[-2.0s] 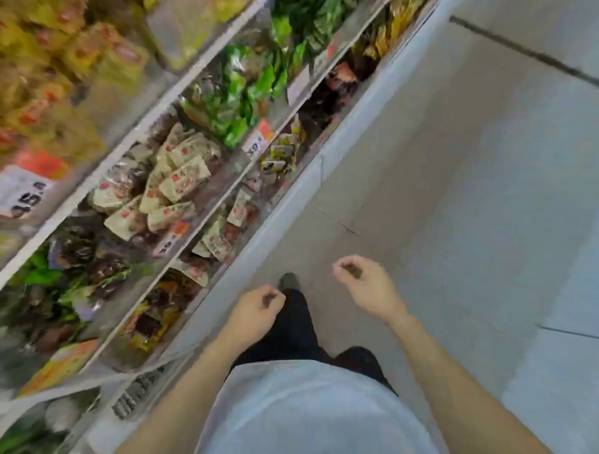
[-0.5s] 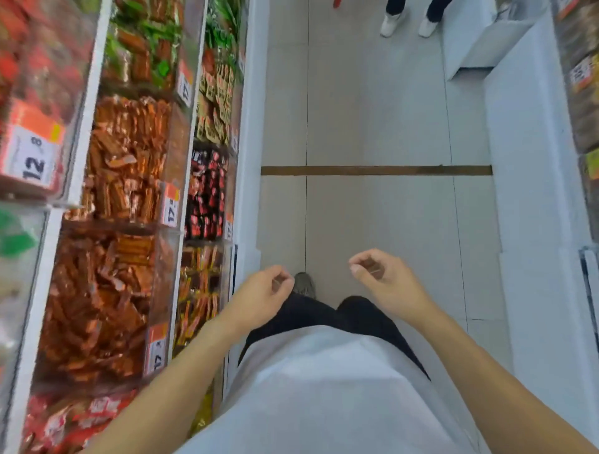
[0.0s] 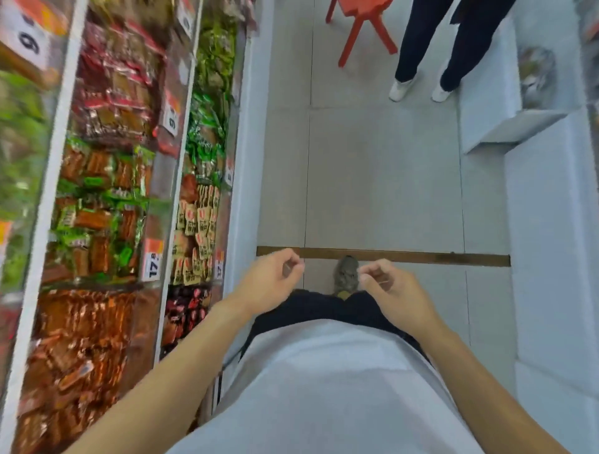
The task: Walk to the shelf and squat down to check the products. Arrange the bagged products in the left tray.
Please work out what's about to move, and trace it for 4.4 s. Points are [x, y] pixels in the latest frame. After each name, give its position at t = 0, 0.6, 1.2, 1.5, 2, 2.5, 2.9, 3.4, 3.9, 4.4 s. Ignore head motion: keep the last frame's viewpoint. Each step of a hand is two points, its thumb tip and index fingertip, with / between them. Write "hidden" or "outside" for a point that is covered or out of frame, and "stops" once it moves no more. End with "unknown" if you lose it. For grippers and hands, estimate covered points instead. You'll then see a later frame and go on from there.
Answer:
left hand: [301, 264]/[303, 268] [266, 5]/[268, 12] outside outside outside outside outside/[249, 2] outside outside/[239, 2] outside
right hand: [361, 275]/[357, 276] outside outside outside outside outside outside outside outside outside

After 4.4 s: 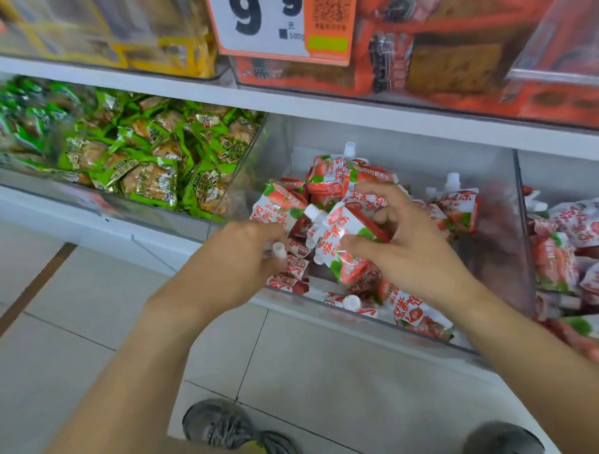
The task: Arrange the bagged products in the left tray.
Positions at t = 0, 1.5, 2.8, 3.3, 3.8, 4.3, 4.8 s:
red and white jelly pouch: [344, 242] [309, 269] stops
red and white jelly pouch: [330, 178] [332, 214] [252, 249] [242, 250] [260, 231] [285, 229] [299, 217]
red and white jelly pouch: [279, 207] [279, 207] [279, 207] [290, 211] [399, 226] hidden hidden
left hand: [286, 251]/[286, 251] [285, 266]/[273, 249] [261, 250]/[244, 228] [254, 253]/[242, 224] [259, 231]/[247, 206] [278, 222]/[279, 213] [277, 264]/[281, 255]
right hand: [339, 242]/[347, 196] [357, 215]/[354, 198] [279, 189]/[276, 168] [301, 240]/[284, 196] [385, 253]/[400, 189] [281, 237]/[276, 198] [295, 220]/[309, 217]

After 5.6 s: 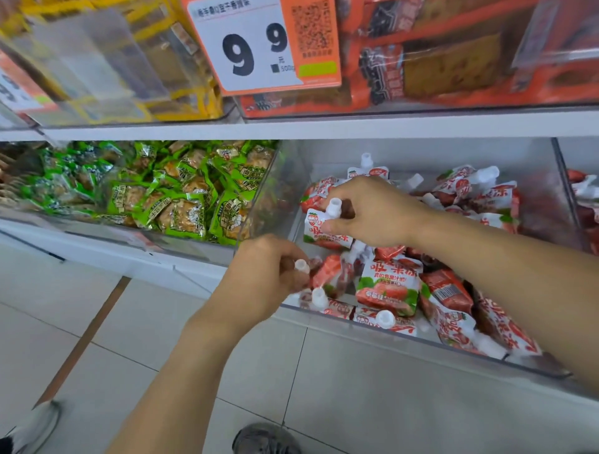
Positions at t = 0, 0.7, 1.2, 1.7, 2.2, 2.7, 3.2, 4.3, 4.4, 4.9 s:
red and white jelly pouch: [332, 274] [332, 274] [326, 275] [320, 276] [297, 276] [291, 280] hidden hidden hidden hidden
red and white jelly pouch: [328, 230] [285, 266] [282, 270] [270, 263] [270, 263] [270, 263] hidden hidden hidden hidden
red and white jelly pouch: [319, 194] [319, 194] [319, 194] [319, 194] [319, 194] [319, 194] [319, 194] [319, 194] [319, 194] [302, 198]
left hand: [305, 275]/[306, 264] [297, 284]/[301, 282] [282, 262]/[294, 258] [313, 304]/[307, 275] [291, 293]/[283, 285] [293, 286]/[291, 269] [325, 270]/[315, 225] [317, 255]/[308, 196] [317, 252]/[314, 207] [315, 243]/[309, 207]
right hand: [322, 224]/[344, 224] [314, 269]/[310, 256] [329, 298]/[317, 296] [342, 283]/[312, 258] [296, 271]/[295, 254] [307, 246]/[302, 236] [334, 239]/[316, 228] [317, 206]/[300, 197] [328, 183]/[318, 166] [304, 187]/[311, 183]

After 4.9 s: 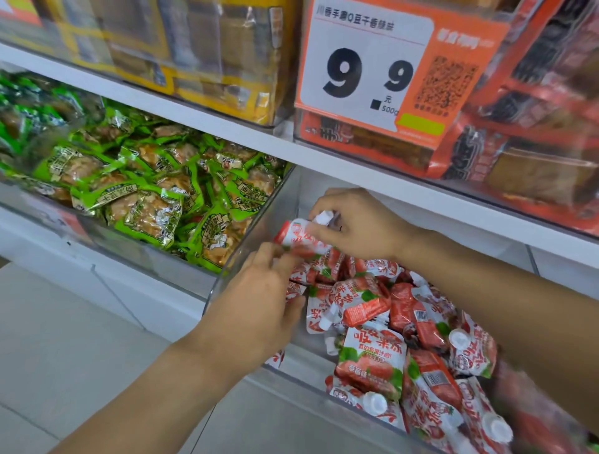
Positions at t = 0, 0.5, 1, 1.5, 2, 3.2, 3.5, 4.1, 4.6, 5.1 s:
red and white jelly pouch: [304, 239] [299, 253] [301, 251] hidden hidden hidden hidden hidden hidden hidden
red and white jelly pouch: [323, 267] [323, 267] [330, 249] [314, 250] hidden hidden hidden hidden hidden hidden
red and white jelly pouch: [360, 301] [360, 301] [360, 301] [360, 301] [343, 318] hidden hidden hidden hidden hidden
red and white jelly pouch: [372, 240] [372, 240] [372, 240] [372, 240] [372, 240] [363, 212] [341, 203] [315, 223] [312, 218] [311, 219]
left hand: [305, 292]/[307, 251] [309, 284]/[310, 262] [310, 278]/[300, 261] [307, 292]/[303, 240] [325, 242]/[335, 212] [325, 223]/[332, 196] [316, 253]/[310, 243] [327, 265]/[316, 229] [307, 292]/[307, 232] [294, 312]/[301, 233]
right hand: [305, 227]/[310, 225] [319, 236]/[315, 219] [330, 265]/[316, 231] [312, 240]/[316, 239] [319, 318]/[331, 293] [356, 213]/[369, 219] [339, 203]/[351, 202] [315, 225]/[315, 224] [314, 235]/[314, 238] [307, 253]/[310, 225]

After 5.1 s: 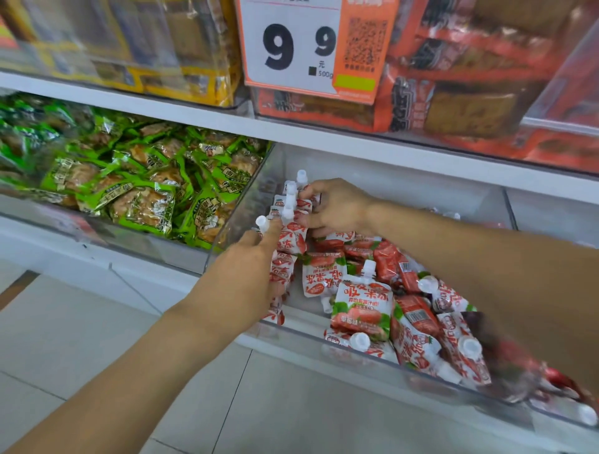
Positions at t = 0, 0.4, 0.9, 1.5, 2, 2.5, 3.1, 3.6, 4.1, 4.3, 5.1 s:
red and white jelly pouch: [362, 307] [362, 307] [362, 307] [369, 301] [360, 272] [319, 298] [317, 310] [307, 305] stops
red and white jelly pouch: hidden hidden hidden hidden [365, 325] [365, 325] [364, 302] [334, 262] [296, 263] [288, 261] [293, 231]
red and white jelly pouch: [359, 347] [359, 347] [359, 347] [359, 347] [320, 329] [311, 330] [307, 334] [305, 327] stops
left hand: [287, 276]/[283, 204] [293, 267]/[283, 219] [296, 271]/[299, 224] [363, 320]/[357, 331] [331, 318]/[325, 320] [326, 330]/[307, 267] [315, 326]/[311, 297] [320, 263]/[307, 244] [289, 249]/[288, 242] [281, 246]/[276, 239] [282, 218]/[277, 212]
right hand: [296, 224]/[297, 199] [291, 256]/[294, 228] [312, 250]/[310, 233] [370, 336]/[354, 278] [359, 290]/[362, 248] [349, 304]/[312, 280] [375, 308]/[361, 274] [336, 279]/[336, 246] [319, 293]/[307, 251] [324, 290]/[307, 242] [313, 286]/[313, 260]

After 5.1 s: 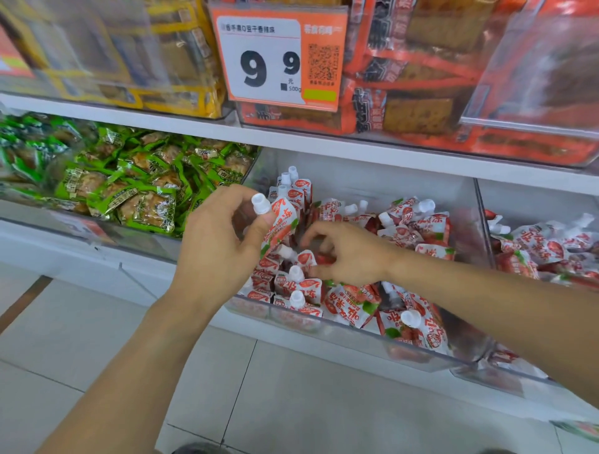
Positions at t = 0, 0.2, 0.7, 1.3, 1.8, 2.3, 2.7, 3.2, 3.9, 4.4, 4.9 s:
red and white jelly pouch: [278, 223] [291, 224] [325, 256] [314, 259] [320, 258] hidden hidden hidden hidden hidden hidden
red and white jelly pouch: [303, 261] [306, 270] [313, 274] hidden hidden hidden hidden hidden hidden hidden hidden
red and white jelly pouch: [327, 212] [327, 212] [327, 212] [322, 217] [319, 240] [325, 242] [323, 245] [322, 245] hidden hidden hidden
red and white jelly pouch: hidden hidden hidden hidden hidden [350, 232] [329, 204] [322, 229] [326, 235] hidden hidden
red and white jelly pouch: [351, 303] [351, 303] [351, 303] [351, 303] [351, 303] [351, 303] [351, 303] [351, 303] [353, 306] [365, 257] [331, 239]
red and white jelly pouch: [426, 325] [426, 325] [426, 325] [426, 325] [426, 325] [426, 325] [426, 325] [426, 325] [426, 325] [426, 325] [393, 284]
left hand: [270, 212]/[265, 207] [282, 213]/[279, 207] [318, 244]/[323, 238] [325, 260]/[307, 261] [326, 243]/[315, 203] [329, 245]/[326, 225] [329, 244]/[329, 224] [327, 246]/[314, 206] [335, 247]/[331, 221] [358, 253]/[342, 251] [331, 221]/[316, 214]
right hand: [303, 273]/[303, 250] [318, 278]/[315, 267] [336, 265]/[319, 244] [334, 215]/[334, 207] [313, 229]/[314, 239] [342, 237]/[368, 225] [326, 214]/[330, 189] [331, 232]/[313, 220] [359, 309]/[356, 285] [385, 274]/[380, 244] [405, 299]/[398, 264]

